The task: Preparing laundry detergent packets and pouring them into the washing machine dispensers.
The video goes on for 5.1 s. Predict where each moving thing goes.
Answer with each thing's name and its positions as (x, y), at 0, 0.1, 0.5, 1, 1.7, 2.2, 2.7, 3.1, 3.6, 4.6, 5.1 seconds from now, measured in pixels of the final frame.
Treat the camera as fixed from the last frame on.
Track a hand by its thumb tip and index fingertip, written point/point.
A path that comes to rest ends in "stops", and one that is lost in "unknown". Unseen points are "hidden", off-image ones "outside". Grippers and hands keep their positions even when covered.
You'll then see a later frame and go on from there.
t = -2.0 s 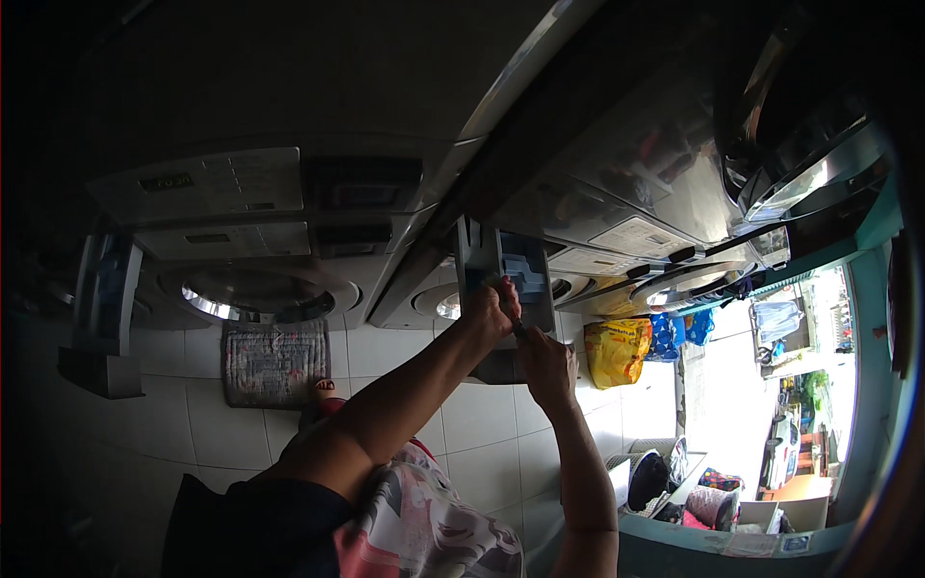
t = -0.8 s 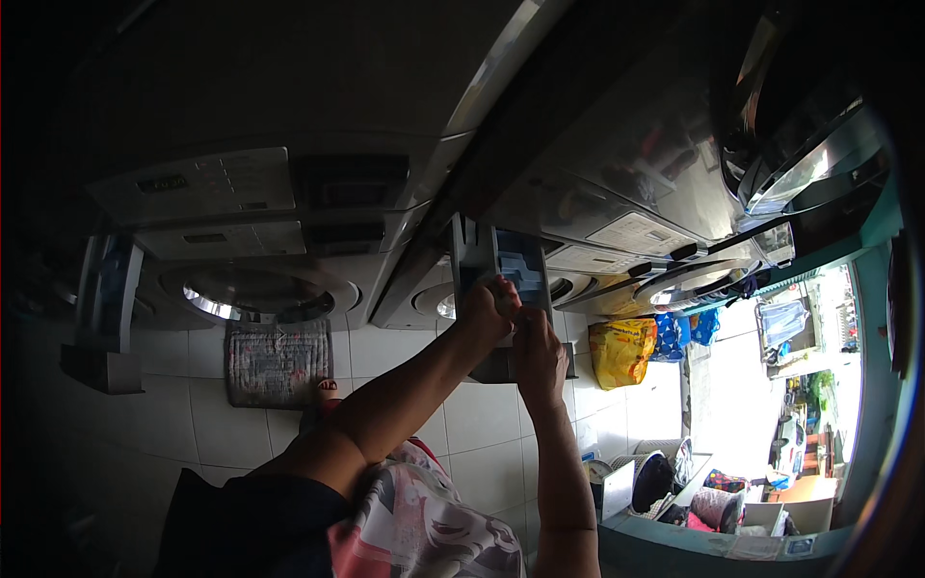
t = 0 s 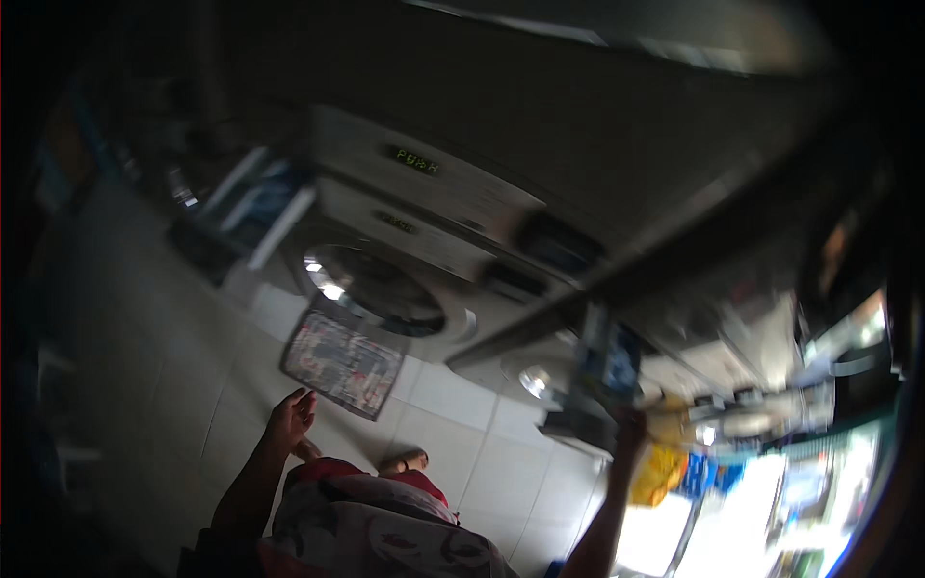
folded detergent sachet with yellow strip: (637, 397) (665, 397) (352, 201) (93, 215) (56, 228) (46, 206) hidden hidden hidden hidden hidden
left hand: (297, 392)/(303, 387) (259, 409)/(262, 405) (190, 410)/(192, 407) (142, 445)/(145, 447) (54, 357)/(57, 359) (74, 368)/(75, 366) (31, 288)/(34, 291) (36, 297)/(38, 299) unknown
right hand: (626, 420)/(623, 413) (658, 428)/(660, 419) (338, 249)/(330, 263) (98, 227)/(94, 232) (59, 229)/(58, 230) (49, 206)/(47, 210) (41, 195)/(40, 197) unknown

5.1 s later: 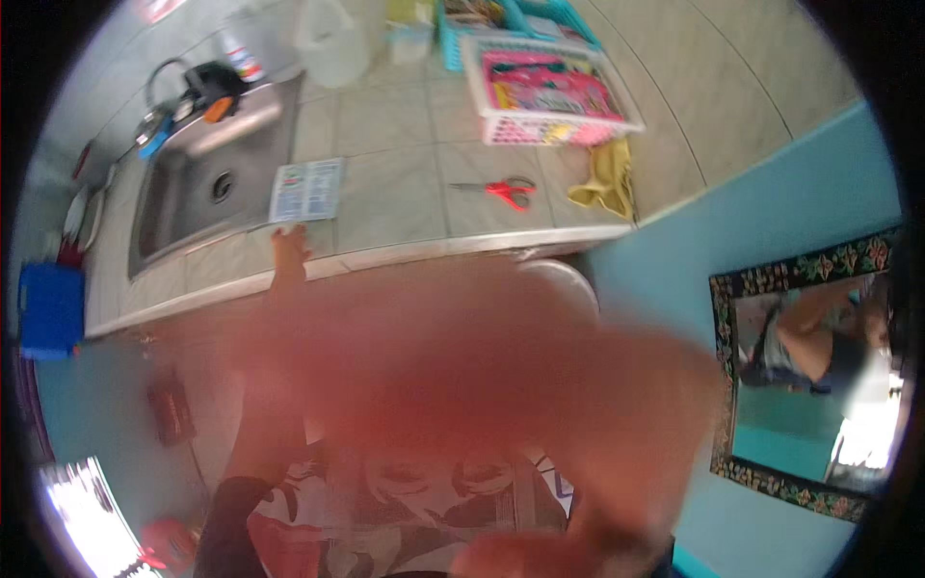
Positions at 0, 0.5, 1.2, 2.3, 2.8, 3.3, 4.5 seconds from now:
white Ariel twin detergent sachet: (306, 191) (312, 173) (344, 139) (646, 268) (653, 283) (643, 267) (616, 278)
red-handled scissors: (502, 189) (498, 198) (493, 209) (612, 400) (622, 389) (617, 373) (605, 357)
left hand: (303, 223)/(296, 222) (299, 202)/(266, 186) (325, 173)/(330, 155) (615, 261)/(630, 244) (623, 277)/(639, 262) (612, 265)/(629, 252) (596, 265)/(608, 273)
right hand: (402, 567)/(340, 259) (495, 95)/outside (516, 214)/(516, 206) (594, 425)/(616, 419) (603, 412)/(624, 405) (600, 397)/(617, 392) (589, 384)/(603, 380)

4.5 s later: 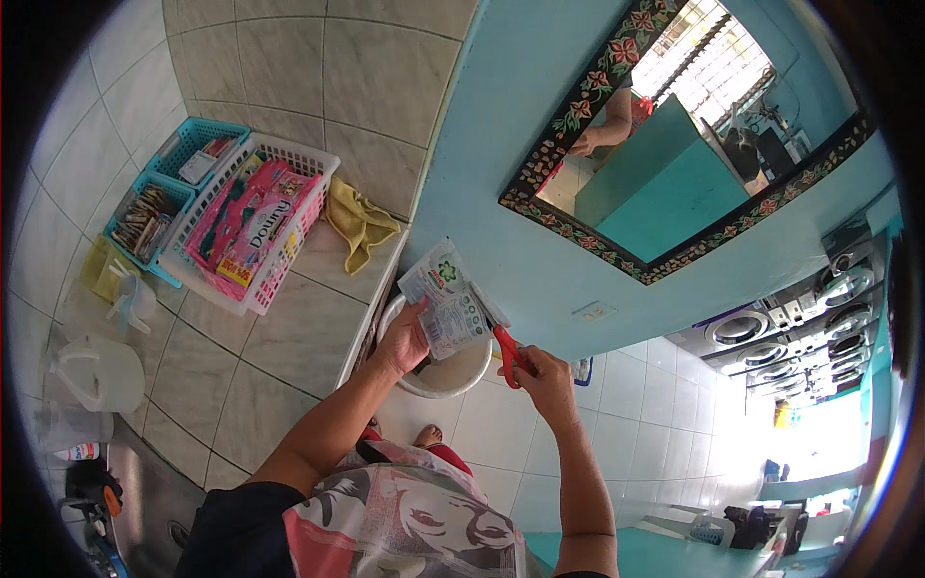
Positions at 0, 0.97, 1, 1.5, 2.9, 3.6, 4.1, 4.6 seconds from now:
white Ariel twin detergent sachet: (447, 299) (447, 318) (447, 318) (446, 326) (445, 328) (447, 336) (440, 335) (336, 309)
red-handled scissors: (502, 337) (484, 335) (484, 335) (483, 329) (471, 314) (470, 307) (472, 310) (393, 315)
left hand: (423, 298)/(435, 288) (429, 321)/(437, 310) (428, 322)/(436, 311) (430, 326)/(437, 314) (429, 330)/(438, 320) (432, 333)/(439, 324) (429, 334)/(439, 325) (323, 312)/(335, 297)
right hand: (515, 369)/(519, 352) (495, 362)/(499, 353) (494, 360)/(498, 352) (491, 356)/(489, 352) (477, 334)/(477, 342) (475, 325)/(474, 333) (478, 326)/(479, 340) (410, 334)/(420, 322)

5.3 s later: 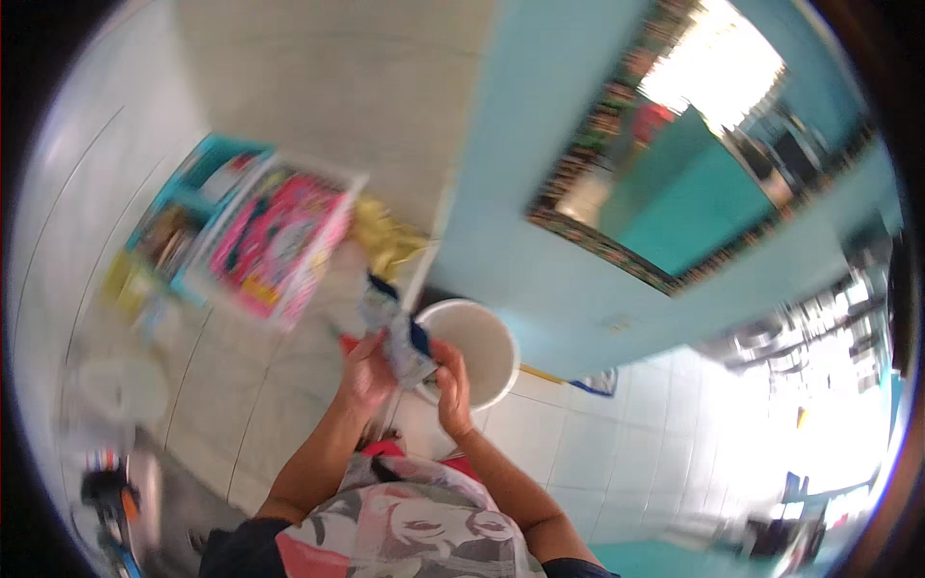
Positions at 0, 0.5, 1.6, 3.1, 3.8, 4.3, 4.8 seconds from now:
white Ariel twin detergent sachet: (396, 327) (677, 404) (793, 448) (809, 411) (818, 405) (822, 401) (827, 395)
left hand: (376, 329)/(391, 318) (669, 398)/(682, 401) (779, 447)/(795, 433) (812, 410)/(812, 407) (818, 406)/(819, 401) (823, 402)/(823, 398) (828, 396)/(827, 393)
right hand: (434, 370)/(438, 341) (650, 444)/(679, 432) (788, 446)/(790, 447) (804, 415)/(805, 415) (815, 410)/(815, 409) (820, 407)/(821, 405) (826, 400)/(826, 399)

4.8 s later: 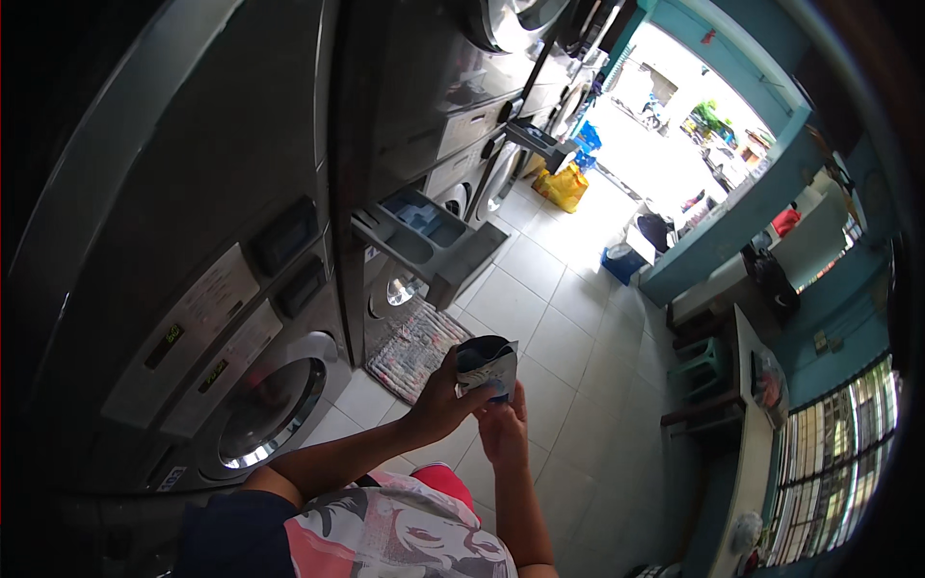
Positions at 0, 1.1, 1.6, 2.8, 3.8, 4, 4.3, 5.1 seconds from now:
white Ariel twin detergent sachet: (486, 368) (438, 218) (432, 224) (426, 228) (425, 231) (422, 234) (420, 233) (411, 238)
left hand: (490, 390)/(482, 355) (444, 218)/(438, 216) (433, 223)/(432, 223) (423, 219)/(427, 216) (418, 229)/(421, 221) (418, 230)/(421, 223) (415, 229)/(420, 225) (418, 225)/(436, 209)
right hand: (503, 405)/(507, 371) (468, 205)/(459, 200) (454, 202)/(445, 198) (450, 207)/(454, 215) (444, 220)/(435, 217) (445, 222)/(435, 218) (444, 223)/(437, 221) (435, 227)/(432, 226)

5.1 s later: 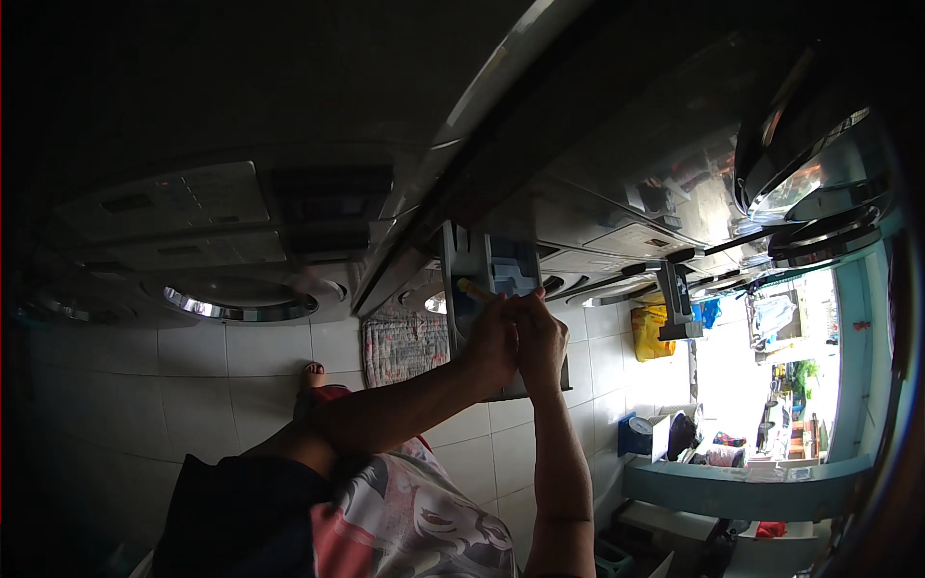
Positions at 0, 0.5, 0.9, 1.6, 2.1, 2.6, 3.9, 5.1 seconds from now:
white Ariel twin detergent sachet: (484, 296) (486, 295) (479, 285) (492, 293) (492, 291) (496, 292) (503, 307) (499, 290)
left hand: (503, 291)/(534, 291) (507, 296)/(525, 299) (509, 293)/(518, 293) (515, 308)/(522, 308) (511, 294)/(515, 301) (507, 285)/(511, 288) (491, 274)/(514, 286) (518, 302)/(523, 301)
right hand: (515, 310)/(513, 306) (532, 308)/(533, 304) (515, 309)/(505, 316) (520, 314)/(514, 319) (514, 316)/(509, 317) (512, 326)/(514, 330) (515, 329)/(519, 332) (511, 326)/(517, 309)

